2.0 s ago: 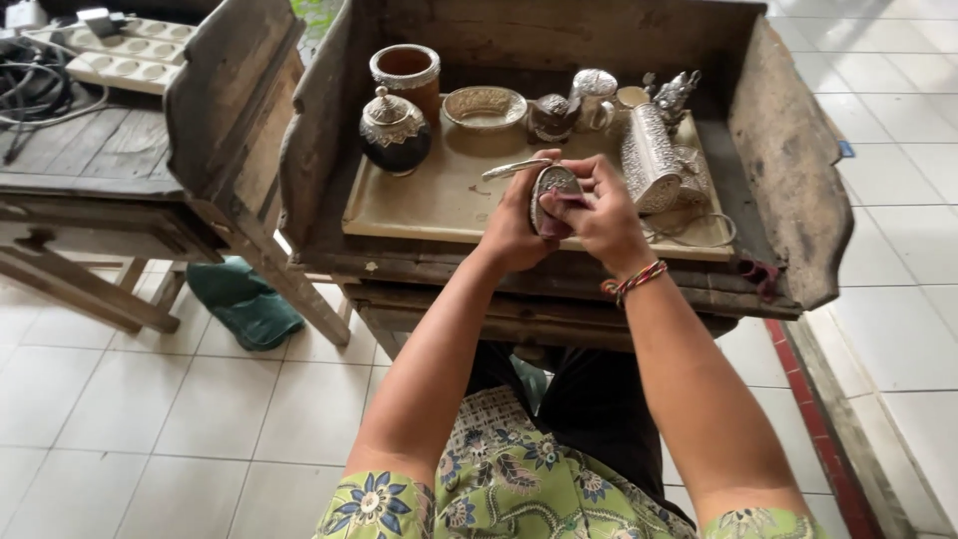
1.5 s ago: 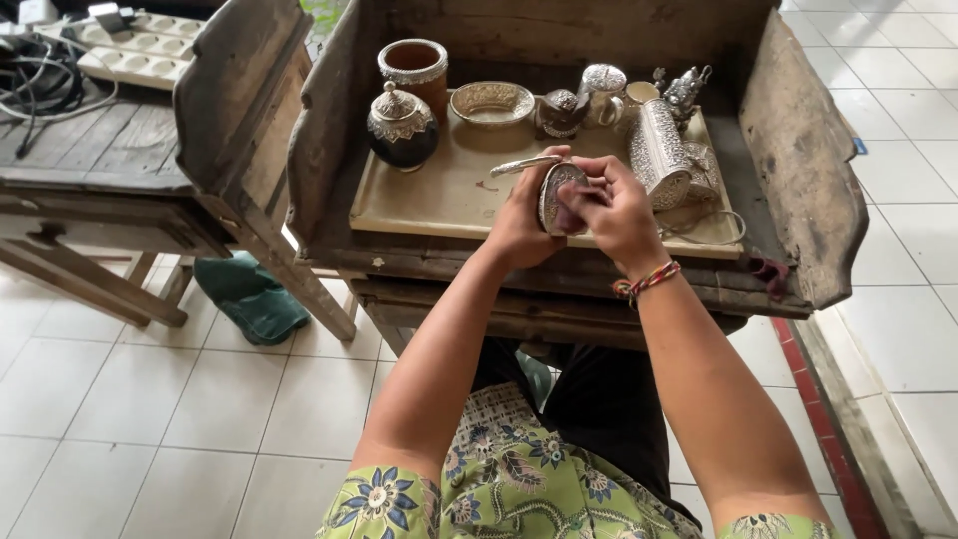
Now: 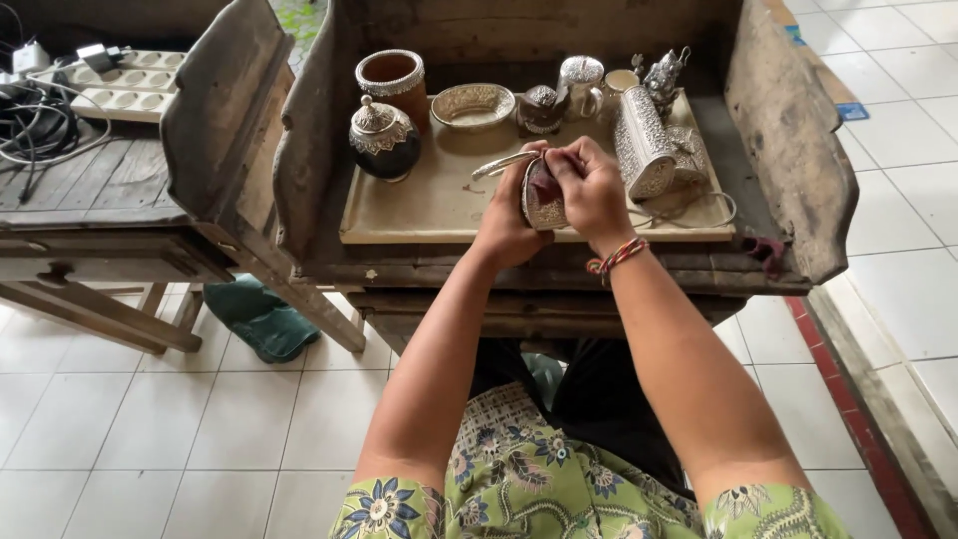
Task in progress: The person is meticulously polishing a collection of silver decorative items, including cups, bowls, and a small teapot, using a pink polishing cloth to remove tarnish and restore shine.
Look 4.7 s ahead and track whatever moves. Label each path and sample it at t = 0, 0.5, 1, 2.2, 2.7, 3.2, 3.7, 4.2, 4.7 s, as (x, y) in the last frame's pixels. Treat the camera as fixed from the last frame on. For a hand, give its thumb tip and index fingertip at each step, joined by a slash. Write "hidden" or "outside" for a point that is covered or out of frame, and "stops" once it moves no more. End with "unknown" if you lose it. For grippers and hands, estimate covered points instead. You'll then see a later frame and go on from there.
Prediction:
dark pink polishing cloth: (545, 180) (547, 182) (544, 187) (550, 193) (554, 194) (550, 195) (546, 206) (557, 197) (564, 187)
left hand: (551, 231)/(546, 146) (550, 234)/(546, 143) (549, 236)/(548, 155) (557, 238)/(552, 154) (558, 238)/(556, 152) (559, 234)/(553, 149) (554, 238)/(557, 159) (556, 248)/(559, 162) (557, 239)/(557, 153)
right hand: (549, 153)/(550, 159) (541, 157)/(547, 164) (539, 156)/(550, 164) (547, 162)/(557, 169) (552, 163)/(555, 170) (553, 165)/(555, 165) (544, 170)/(547, 173) (560, 170)/(555, 177) (565, 161)/(563, 179)

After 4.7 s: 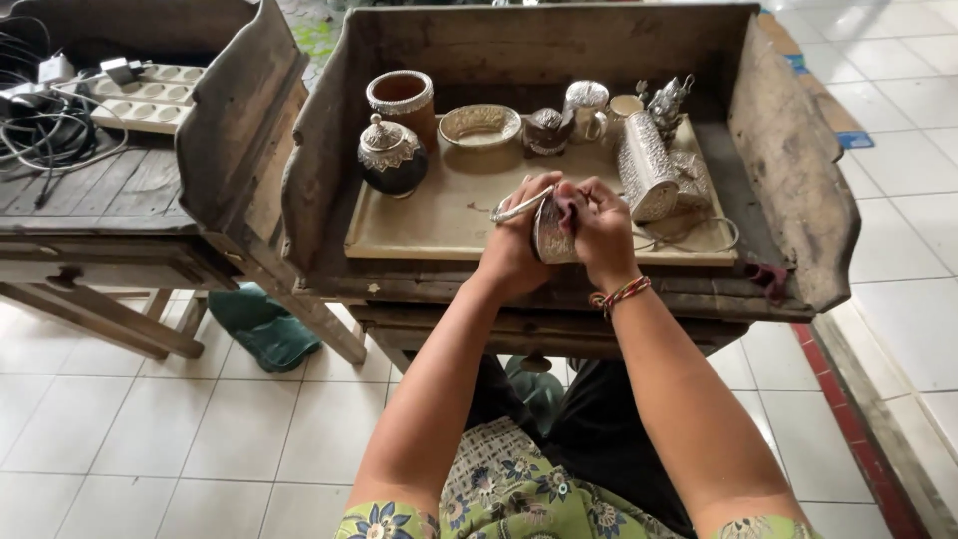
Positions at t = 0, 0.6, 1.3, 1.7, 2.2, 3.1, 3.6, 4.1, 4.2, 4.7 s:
engraved silver box with handle: (551, 234) (548, 219) (547, 224) (545, 215) (546, 222) (546, 217) (551, 215) (541, 224) (541, 223) (541, 213)
dark pink polishing cloth: (564, 211) (557, 238) (551, 220) (551, 215) (552, 221) (564, 211) (571, 209) (559, 198) stops
left hand: (557, 262)/(559, 179) (557, 259)/(553, 172) (565, 257)/(557, 170) (569, 249)/(555, 174) (569, 248)/(555, 171) (455, 238)/(448, 216) (460, 232)/(420, 172) (549, 245)/(542, 201) (547, 247)/(535, 202) (484, 223)/(458, 171)
right hand: (566, 186)/(564, 204) (563, 207)/(570, 205) (569, 213)/(564, 188) (541, 238)/(559, 193) (542, 236)/(554, 192) (529, 245)/(569, 188) (535, 243)/(578, 190) (559, 215)/(550, 176) (555, 220)/(550, 177) (552, 220)/(561, 178)

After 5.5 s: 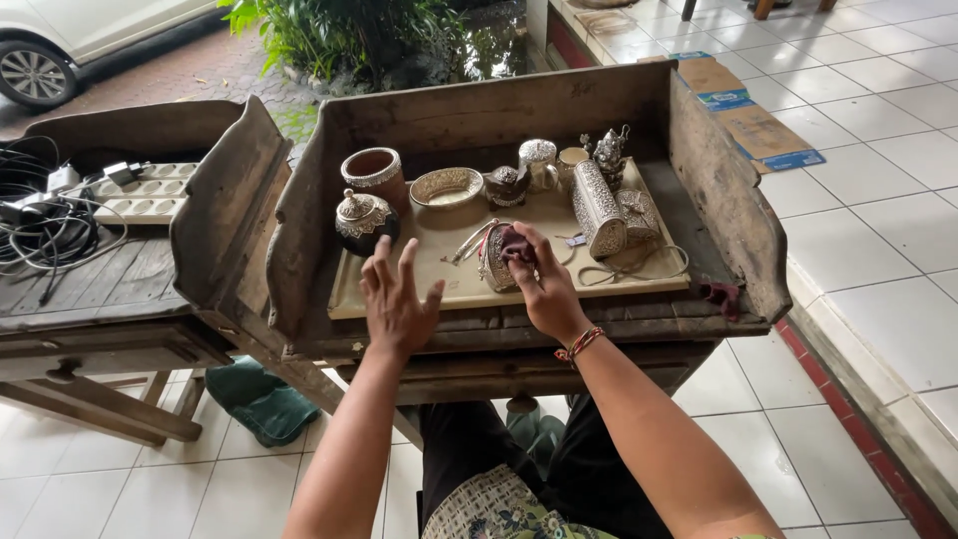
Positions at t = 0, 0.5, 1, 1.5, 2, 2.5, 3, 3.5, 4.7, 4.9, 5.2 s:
dark pink polishing cloth: (515, 246) (517, 251) (519, 255) (519, 256) (519, 259) (507, 263) (490, 274) (506, 286) (501, 279) (509, 274) (512, 283)
left hand: (440, 280)/(415, 239) (516, 286)/(453, 225) (506, 282)/(476, 273) (516, 289)/(482, 237) (524, 296)/(492, 243) (516, 284)/(490, 236) (515, 278)/(495, 241) (513, 274)/(491, 237) (511, 283)/(491, 235) stops
right hand: (510, 262)/(512, 222) (514, 267)/(515, 225) (507, 267)/(513, 230) (513, 273)/(516, 233) (510, 267)/(511, 232) (498, 296)/(503, 275) (491, 318)/(492, 268) (504, 321)/(506, 274) (505, 265)/(512, 273) (494, 272)/(515, 242) (502, 297)/(516, 218)

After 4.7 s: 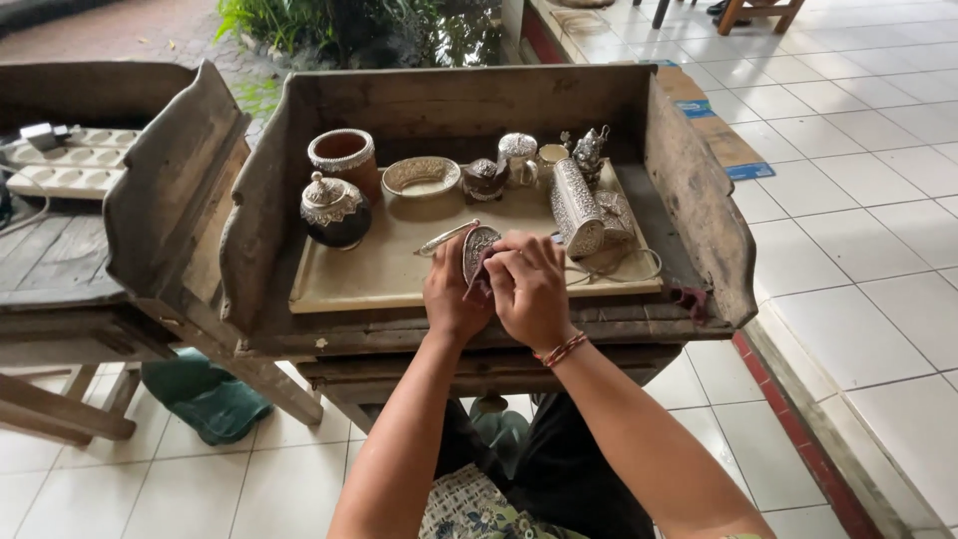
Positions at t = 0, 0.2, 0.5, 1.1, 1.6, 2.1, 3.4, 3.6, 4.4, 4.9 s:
dark pink polishing cloth: (482, 279) (491, 274) (493, 283) (484, 281) (481, 281) (483, 278) (473, 288) (486, 256) (470, 280) (466, 280)
left hand: (489, 281)/(471, 231) (492, 281)/(471, 229) (490, 282)/(472, 228) (498, 289)/(471, 235) (503, 295)/(468, 238) (509, 292)/(471, 233) (501, 291)/(475, 237) (497, 290)/(476, 243) (505, 289)/(474, 239) (510, 290)/(473, 236)
right hand: (487, 264)/(493, 272) (476, 270)/(500, 240) (482, 297)/(500, 215) (463, 294)/(482, 222) (470, 285)/(479, 222) (477, 283)/(489, 218) (465, 298)/(482, 224) (479, 259)/(486, 227) (468, 292)/(484, 226) (464, 293)/(485, 223)

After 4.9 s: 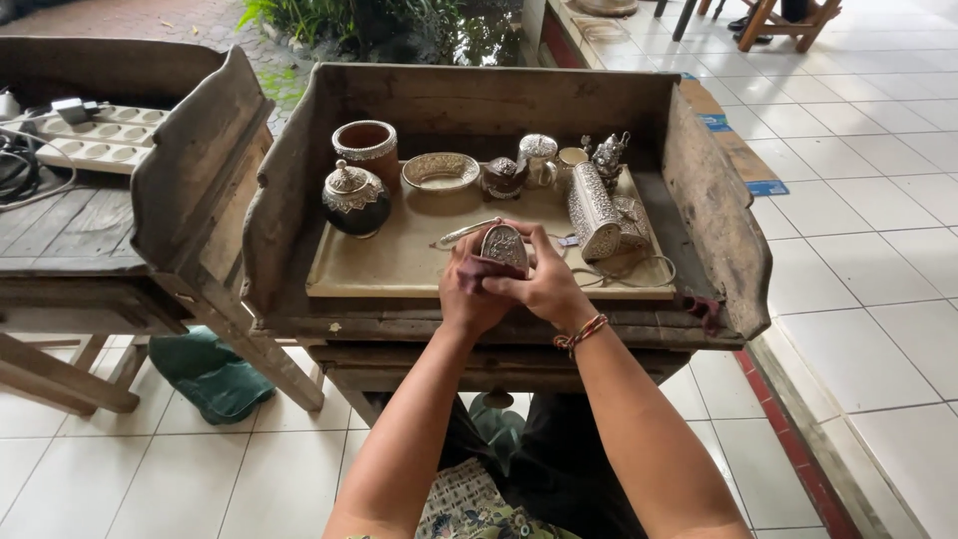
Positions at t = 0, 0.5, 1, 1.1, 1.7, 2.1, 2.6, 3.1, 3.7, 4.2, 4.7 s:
engraved silver box with handle: (504, 252) (506, 255) (504, 272) (508, 257) (510, 255) (506, 258) (508, 253) (498, 260) (508, 255) stops
dark pink polishing cloth: (484, 273) (489, 272) (511, 252) (500, 267) (484, 262) (484, 283) (496, 276) (502, 256) (495, 280) (488, 275) (496, 280)
left hand: (525, 286)/(492, 231) (518, 293)/(496, 246) (521, 297)/(494, 243) (519, 294)/(495, 244) (521, 291)/(503, 256) (518, 304)/(493, 239) (518, 296)/(496, 238) (516, 289)/(493, 237) (517, 294)/(498, 233) stops
right hand: (481, 285)/(505, 219) (487, 287)/(507, 230) (513, 259)/(510, 231) (493, 276)/(504, 226) (485, 267)/(502, 235) (485, 285)/(506, 229) (492, 289)/(507, 227) (496, 276)/(503, 228) (488, 290)/(510, 227) stops

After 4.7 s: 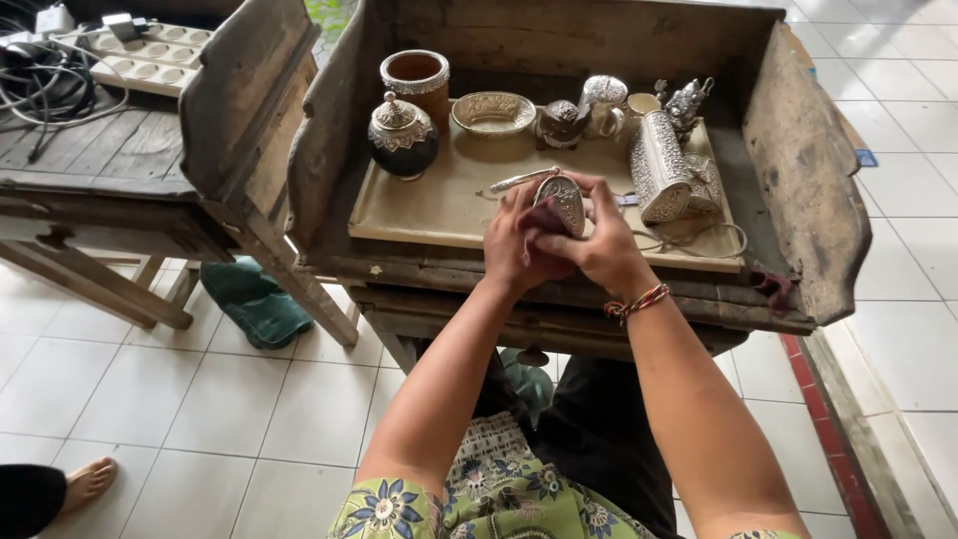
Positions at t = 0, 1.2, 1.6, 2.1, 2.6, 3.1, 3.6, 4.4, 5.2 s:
engraved silver box with handle: (560, 205) (554, 202) (552, 201) (554, 199) (546, 231) (542, 223) (556, 203) (546, 230) (563, 203)
dark pink polishing cloth: (543, 234) (552, 231) (548, 232) (553, 224) (546, 199) (542, 201) (546, 232) (548, 194) (576, 214)
left hand: (577, 254)/(544, 178) (558, 231)/(539, 173) (551, 233)/(536, 175) (562, 248)/(540, 173) (563, 252)/(539, 186) (563, 248)/(539, 186) (557, 227)/(544, 183) (565, 250)/(542, 184) (591, 249)/(566, 162)
right hand: (537, 242)/(565, 175) (539, 250)/(564, 169) (542, 245)/(565, 167) (546, 235)/(562, 167) (554, 175)/(564, 181) (533, 194)/(562, 188) (534, 242)/(569, 180) (542, 180)/(566, 195) (590, 181)/(580, 178)

